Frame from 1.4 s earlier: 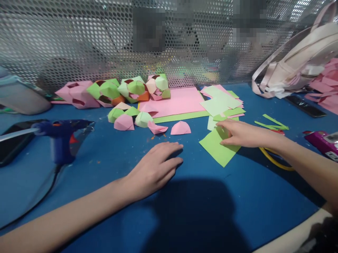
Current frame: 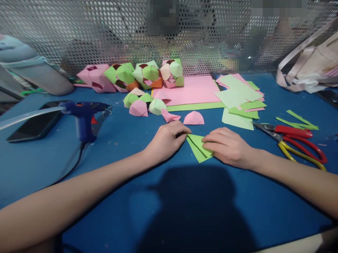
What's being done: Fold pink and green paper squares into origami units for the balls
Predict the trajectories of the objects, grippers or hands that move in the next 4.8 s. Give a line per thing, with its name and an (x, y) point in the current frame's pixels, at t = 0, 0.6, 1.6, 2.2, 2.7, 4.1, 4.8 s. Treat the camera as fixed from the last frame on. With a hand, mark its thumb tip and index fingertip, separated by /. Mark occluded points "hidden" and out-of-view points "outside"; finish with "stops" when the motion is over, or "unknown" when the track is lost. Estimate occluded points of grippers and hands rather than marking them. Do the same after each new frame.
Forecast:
left hand: (185, 133)/(192, 135) (182, 132)/(188, 135) (182, 132)/(189, 135) (181, 132)/(188, 134) (187, 133)/(189, 137) (198, 150)/(198, 152) (197, 150)/(199, 151)
right hand: (212, 149)/(204, 148) (210, 158)/(200, 157) (210, 161)/(202, 160) (211, 162)/(200, 160) (210, 162)/(200, 160) (209, 161)/(201, 159) (210, 159)/(202, 159)

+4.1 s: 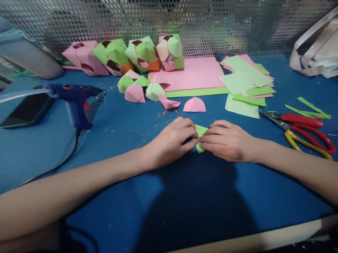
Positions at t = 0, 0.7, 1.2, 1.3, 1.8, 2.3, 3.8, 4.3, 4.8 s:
green paper square: (201, 137) (201, 137) (200, 137) (200, 137) (201, 136) (197, 130) (201, 134) (204, 135) (209, 135)
left hand: (198, 139)/(198, 141) (197, 139)/(199, 140) (199, 144)/(198, 140) (199, 145)/(198, 140) (200, 146)/(198, 142) (199, 151)/(198, 156) (201, 154)/(200, 159) (202, 148)/(201, 150) (199, 147)/(209, 143)
right hand: (210, 149)/(201, 147) (211, 148)/(203, 147) (210, 148)/(202, 146) (210, 148)/(202, 146) (211, 149)/(202, 147) (213, 151)/(202, 149) (211, 141)/(194, 129) (220, 142)/(210, 142) (230, 136)/(223, 137)

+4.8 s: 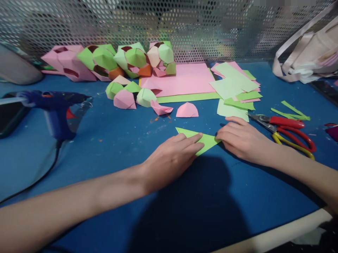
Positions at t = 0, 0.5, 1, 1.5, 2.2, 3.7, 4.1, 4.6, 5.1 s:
green paper square: (202, 141) (202, 141) (196, 137) (195, 138) (194, 142) (200, 141) (197, 133) (210, 140) (207, 144)
left hand: (193, 152)/(203, 148) (195, 152)/(204, 147) (191, 154)/(199, 147) (193, 156)/(201, 145) (186, 152)/(181, 143) (200, 152)/(200, 134) (187, 118)/(185, 121) (195, 130)/(191, 128) (187, 139)/(196, 128)
right hand: (223, 140)/(217, 141) (223, 140)/(214, 138) (213, 149)/(202, 140) (207, 155)/(199, 147) (208, 154)/(198, 146) (212, 136)/(205, 130) (211, 129)/(215, 107) (215, 132)/(210, 107) (215, 140)/(209, 111)

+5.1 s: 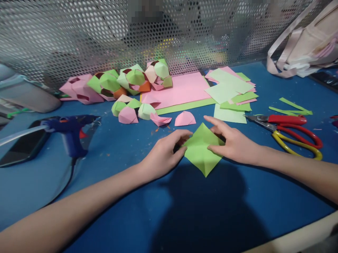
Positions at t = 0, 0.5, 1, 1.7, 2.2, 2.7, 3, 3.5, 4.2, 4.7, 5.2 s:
green paper square: (204, 150) (204, 156) (202, 161) (200, 156) (200, 154) stops
left hand: (185, 147)/(192, 135) (184, 144)/(192, 135) (183, 148)/(189, 147) (182, 142)/(186, 144) (181, 141)/(186, 143) (182, 142)/(186, 144) (182, 142)/(187, 144) (178, 140)/(186, 142) (203, 175)/(204, 161) (204, 178)/(202, 162) (203, 165)/(196, 157)
right hand: (212, 146)/(203, 118) (211, 146)/(204, 147) (213, 158)/(205, 159) (212, 154)/(201, 154) (211, 156)/(203, 157) (211, 159)/(204, 159) stops

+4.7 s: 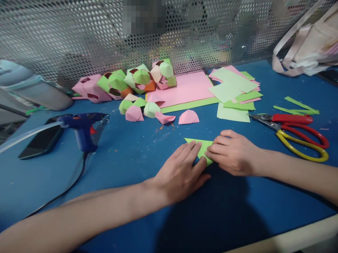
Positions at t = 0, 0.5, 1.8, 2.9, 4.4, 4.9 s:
left hand: (207, 175)/(205, 159) (206, 162)/(199, 154) (204, 168)/(198, 143) (192, 147)/(199, 144) (185, 154)/(196, 152) (183, 148)/(192, 146)
right hand: (215, 157)/(208, 156) (215, 158)/(209, 156) (239, 154)/(239, 153) (223, 136)/(215, 136) (219, 147)/(210, 145) (218, 152)/(214, 153)

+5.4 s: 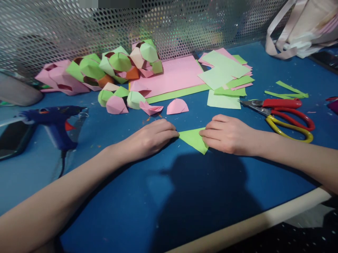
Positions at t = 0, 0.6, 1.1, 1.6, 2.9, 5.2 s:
green paper square: (196, 140) (196, 139) (200, 142) (204, 138) (197, 124) (180, 129)
scissors with red and yellow handles: (277, 118) (277, 118) (277, 118) (277, 118) (277, 118) (255, 150)
left hand: (171, 139)/(181, 137) (174, 134)/(181, 131) (200, 161)/(198, 146) (201, 159)/(193, 146) (176, 130)/(183, 126) (180, 130)/(167, 97)
right hand: (208, 140)/(206, 144) (212, 140)/(207, 144) (211, 143)/(210, 144) (231, 133)/(229, 134) (212, 111)/(206, 105) (239, 157)/(224, 138)

